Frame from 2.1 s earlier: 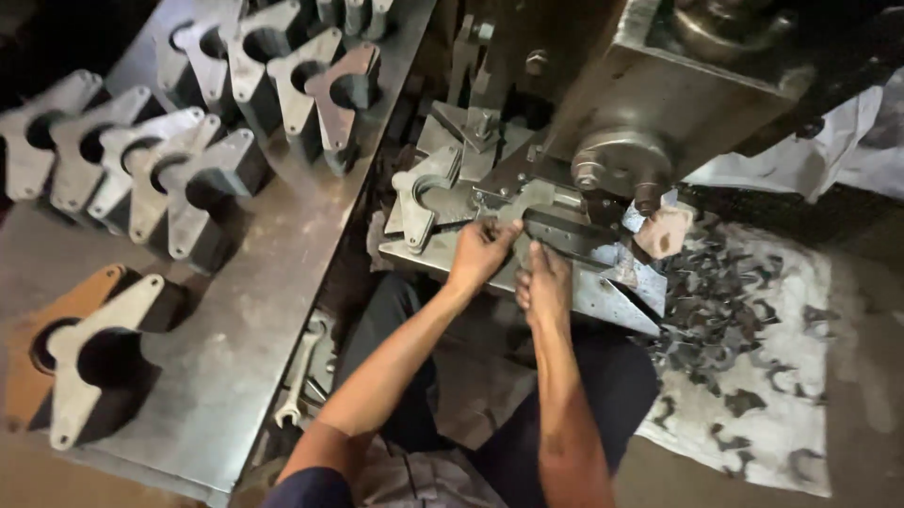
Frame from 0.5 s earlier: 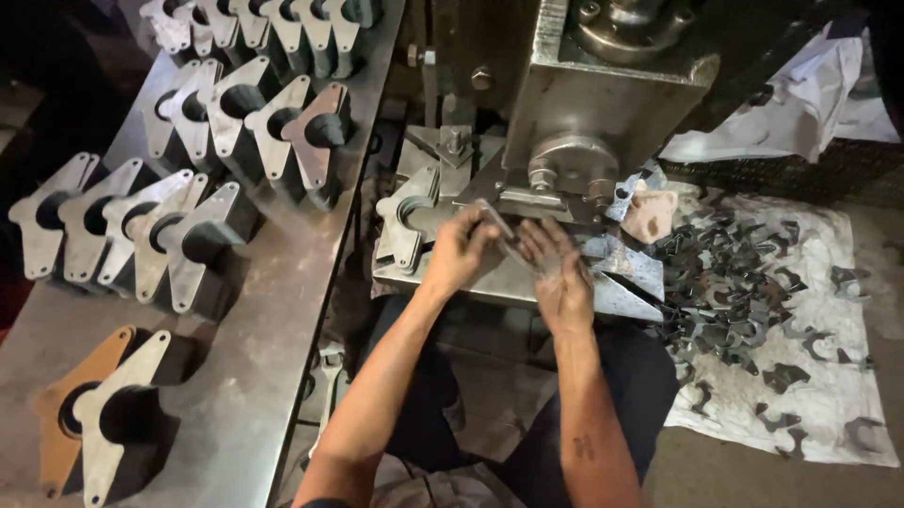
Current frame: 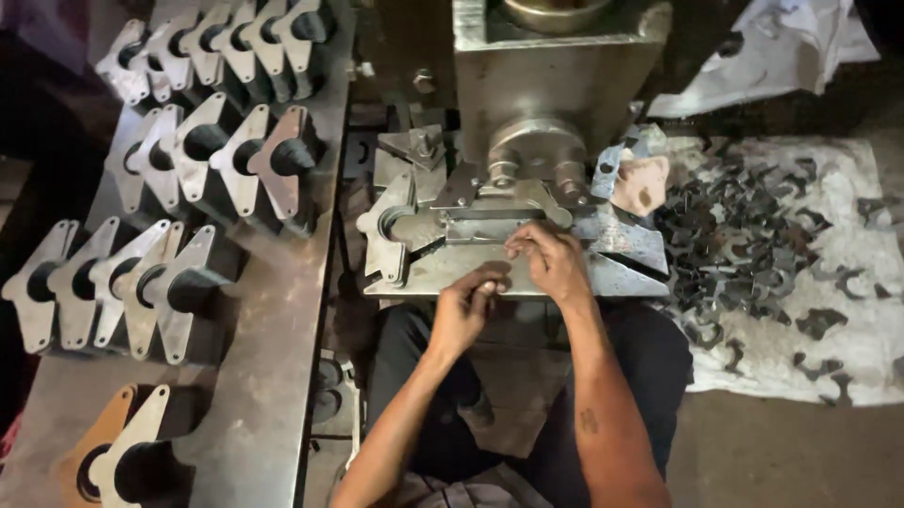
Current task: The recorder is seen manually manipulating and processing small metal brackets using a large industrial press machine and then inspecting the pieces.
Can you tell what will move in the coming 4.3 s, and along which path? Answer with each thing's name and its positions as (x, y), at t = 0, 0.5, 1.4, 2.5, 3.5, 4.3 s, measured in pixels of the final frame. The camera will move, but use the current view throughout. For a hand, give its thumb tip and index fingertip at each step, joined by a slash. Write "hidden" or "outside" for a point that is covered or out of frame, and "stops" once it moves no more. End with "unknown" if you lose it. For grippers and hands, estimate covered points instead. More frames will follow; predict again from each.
grey metal bracket: (376, 226) (376, 226) (455, 238) (484, 215) (527, 197) (544, 185)
left hand: (491, 282)/(502, 274) (368, 222)/(344, 220) (459, 239)/(459, 248) (467, 302)/(459, 286) (498, 267)/(505, 260) (381, 214)/(351, 208)
right hand: (533, 240)/(517, 238) (524, 232)/(515, 231) (650, 204)/(598, 195) (511, 228)/(505, 229) (518, 239)/(509, 241) (526, 232)/(520, 232)

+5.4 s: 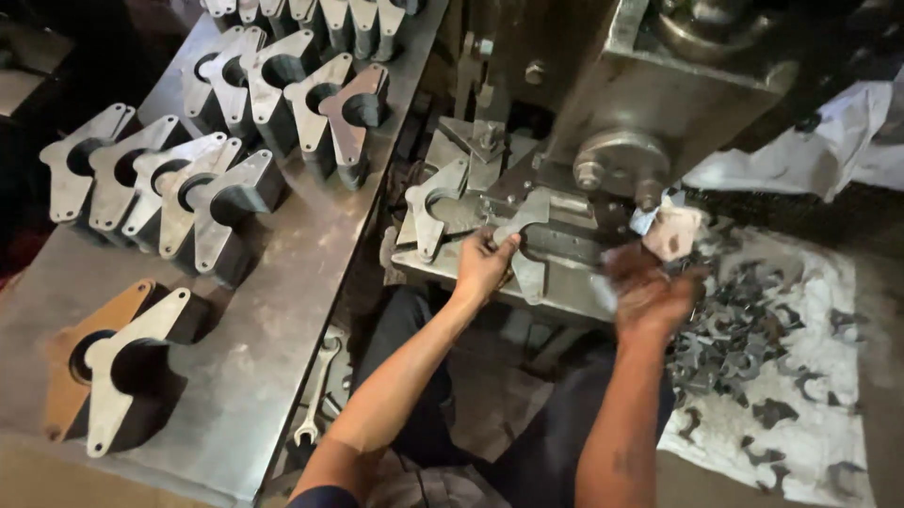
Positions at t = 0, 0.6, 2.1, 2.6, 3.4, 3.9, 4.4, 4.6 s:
grey metal bracket: (514, 237) (526, 231) (546, 240) (543, 248) (587, 229) (589, 225) (589, 228) (586, 243)
left hand: (519, 239)/(514, 245) (521, 231)/(504, 244) (515, 275)/(527, 252) (507, 285)/(519, 264) (535, 302)/(544, 301) (540, 389)/(552, 384) (476, 299)/(480, 296) (426, 213)/(406, 198)
right hand: (680, 266)/(638, 255) (541, 258)/(530, 268) unknown

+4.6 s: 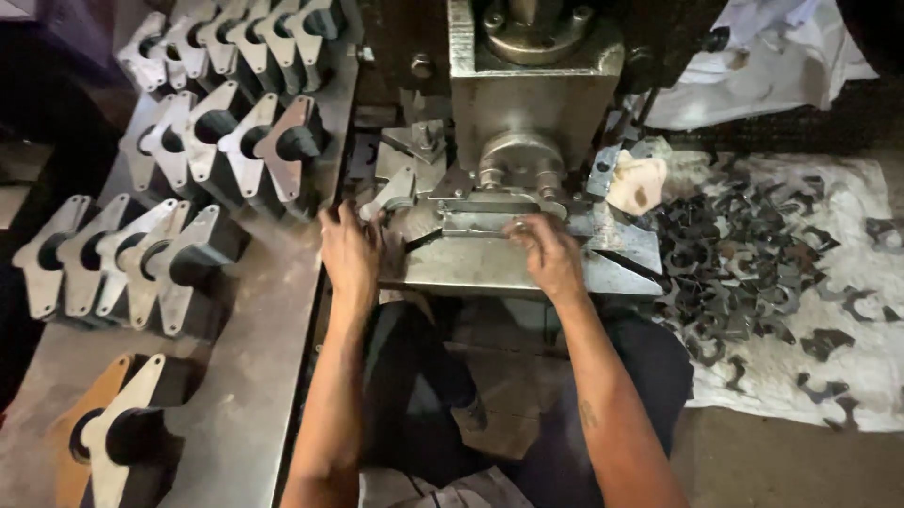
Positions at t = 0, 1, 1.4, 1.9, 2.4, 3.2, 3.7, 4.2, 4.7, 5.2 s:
grey metal bracket: (381, 203) (459, 214) (456, 208) (455, 211) (474, 207) (533, 182) (538, 184) (525, 196) hidden hidden
grey metal bracket: hidden (376, 209) (376, 209) (376, 209) (376, 209) (376, 209) (376, 209) (382, 199) (374, 208) (473, 217)
left hand: (373, 211)/(349, 200) (465, 208)/(464, 226) (458, 207)/(452, 227) (461, 299)/(457, 305) (477, 252)/(465, 221) (497, 261)/(506, 254) (388, 222)/(366, 213) (375, 203)/(358, 213) (399, 222)/(384, 224) (467, 226)/(463, 247)
right hand: (523, 237)/(510, 231) (497, 232)/(481, 246) (486, 221)/(479, 235) (484, 222)/(478, 244) (552, 205)/(514, 236) (523, 233)/(510, 227) (524, 234)/(512, 229) (524, 218)/(549, 190) (652, 221)/(622, 225) (494, 235)/(485, 248)

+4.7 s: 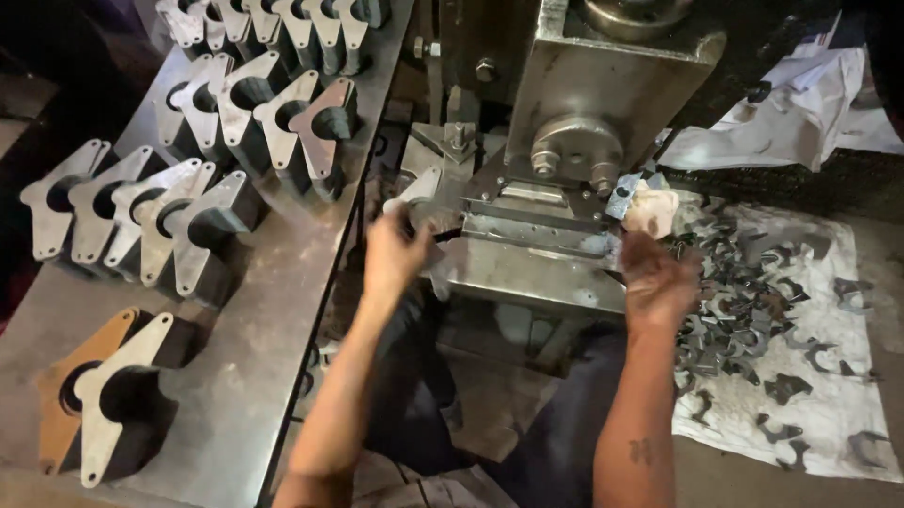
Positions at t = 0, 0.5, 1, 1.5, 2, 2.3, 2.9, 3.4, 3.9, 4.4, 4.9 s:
grey metal bracket: (410, 209) (503, 231) (497, 223) (499, 221) (503, 224) (512, 228) (510, 248) (572, 206) (568, 216) (585, 210) hidden
grey metal bracket: hidden (402, 221) (402, 221) (402, 221) (402, 221) (402, 221) (402, 221) (402, 221) (410, 198) (473, 257) (501, 226)
left hand: (433, 225)/(416, 225) (496, 239)/(488, 259) (496, 306)/(491, 308) (498, 309)/(494, 313) (495, 300)/(490, 300) (501, 274)/(498, 240) (513, 253)/(522, 241) (478, 263)/(485, 257) (407, 205)/(377, 211) (472, 244)/(459, 260) (501, 207)/(496, 229)
right hand: (676, 259)/(646, 259) (521, 251)/(509, 262) (516, 240)/(511, 257) (517, 239)/(507, 251) (520, 240)/(509, 253) (577, 233)/(522, 259) (548, 275)/(536, 269) (562, 258)/(544, 246) (551, 243)/(548, 229) (609, 233)/(605, 229) (525, 250)/(512, 260)

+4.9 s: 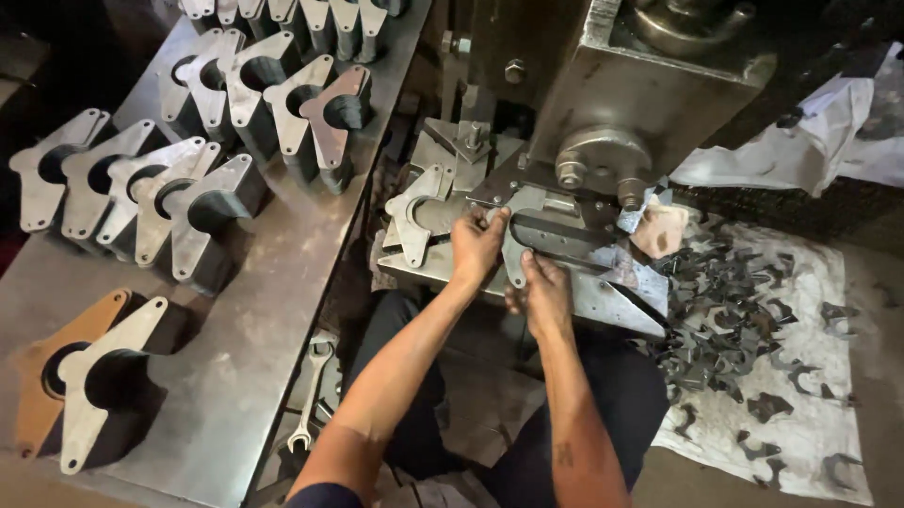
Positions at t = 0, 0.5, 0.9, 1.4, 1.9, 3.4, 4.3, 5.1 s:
grey metal bracket: (504, 227) (500, 220) (504, 221) (520, 230) (571, 213) hidden hidden hidden
grey metal bracket: (401, 210) (401, 210) (401, 210) (401, 210) (401, 210) (499, 244) (503, 229) (532, 225)
left hand: (505, 208)/(499, 230) (489, 264)/(483, 265) (498, 289)/(488, 265) (506, 216)/(510, 215) (500, 264)/(512, 262) (498, 237)/(494, 246) (491, 300)/(485, 290) (525, 274)/(540, 240)
right hand: (527, 252)/(513, 262) (524, 245)/(511, 264) (540, 243)/(522, 260) (591, 248)/(565, 238) (562, 258)/(547, 250) (666, 269)/(628, 251) (524, 258)/(518, 271) (574, 257)/(566, 240)

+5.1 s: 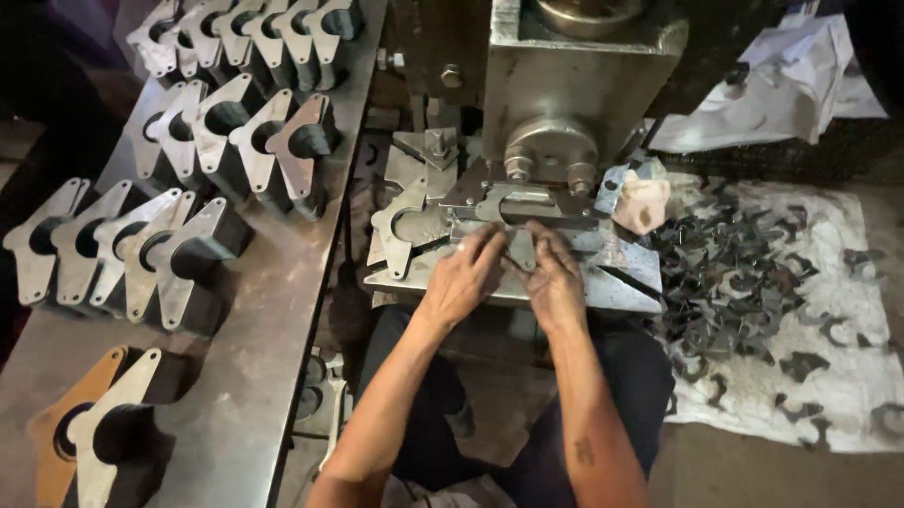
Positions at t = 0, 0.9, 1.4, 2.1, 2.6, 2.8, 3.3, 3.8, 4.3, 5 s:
grey metal bracket: (497, 214) (548, 201) (544, 198) (540, 205) (539, 217) hidden hidden hidden hidden hidden
grey metal bracket: (387, 224) (387, 224) (387, 224) (387, 203) (429, 263) (474, 251) (479, 219) (475, 219) (509, 225) (538, 210)
left hand: (497, 264)/(505, 229) (504, 251)/(513, 238) (436, 262)/(436, 245) (381, 216)/(357, 224) (426, 269)/(422, 275) (472, 255)/(468, 262) (479, 215)/(471, 234) (459, 271)/(455, 267) (500, 249)/(490, 221) (488, 268)/(498, 253)
right hand: (544, 240)/(535, 224) (529, 252)/(519, 247) (524, 241)/(518, 241) (521, 237)/(515, 234) (561, 234)/(559, 216) (621, 216)/(612, 209) (498, 249)/(489, 256) (496, 243)/(488, 256) (553, 239)/(530, 253) (536, 260)/(516, 249)

